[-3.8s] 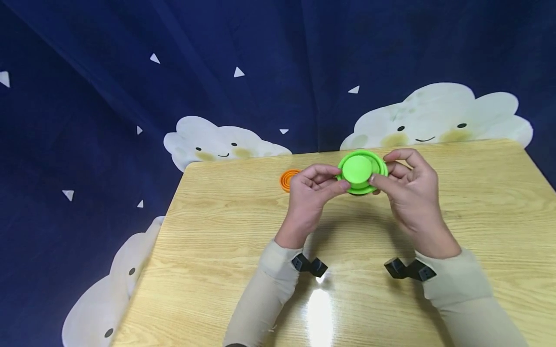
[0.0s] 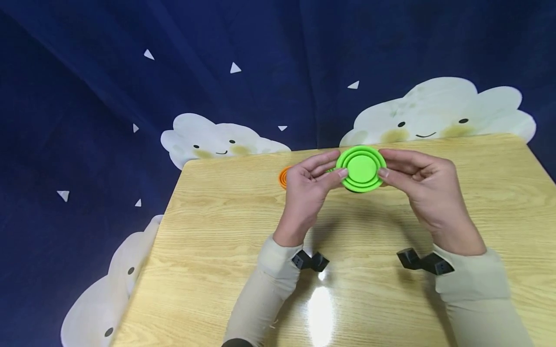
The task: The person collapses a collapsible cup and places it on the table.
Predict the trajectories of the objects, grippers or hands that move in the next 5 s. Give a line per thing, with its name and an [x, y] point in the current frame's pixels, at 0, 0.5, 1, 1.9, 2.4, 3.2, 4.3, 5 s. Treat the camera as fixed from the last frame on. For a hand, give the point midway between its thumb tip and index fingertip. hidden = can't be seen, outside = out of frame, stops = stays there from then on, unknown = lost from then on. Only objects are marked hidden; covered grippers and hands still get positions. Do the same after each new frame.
green collapsible cup: [361, 169] [361, 168] [364, 166] [362, 162] [365, 160] [381, 155] [397, 171] hidden
left hand: [345, 163] [347, 162] [342, 160] [344, 163] [353, 166] [374, 165] [393, 177] unknown
right hand: [384, 163] [381, 164] [384, 163] [382, 159] [381, 166] [394, 162] [409, 176] unknown

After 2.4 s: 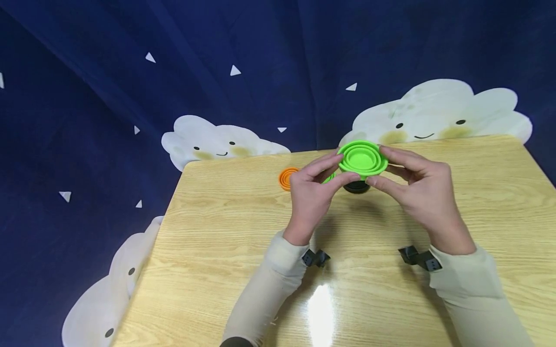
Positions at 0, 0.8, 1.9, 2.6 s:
green collapsible cup: [362, 160] [378, 156] [395, 171] hidden
left hand: [350, 166] [371, 166] [391, 177] unknown
right hand: [378, 166] [392, 162] [407, 176] unknown

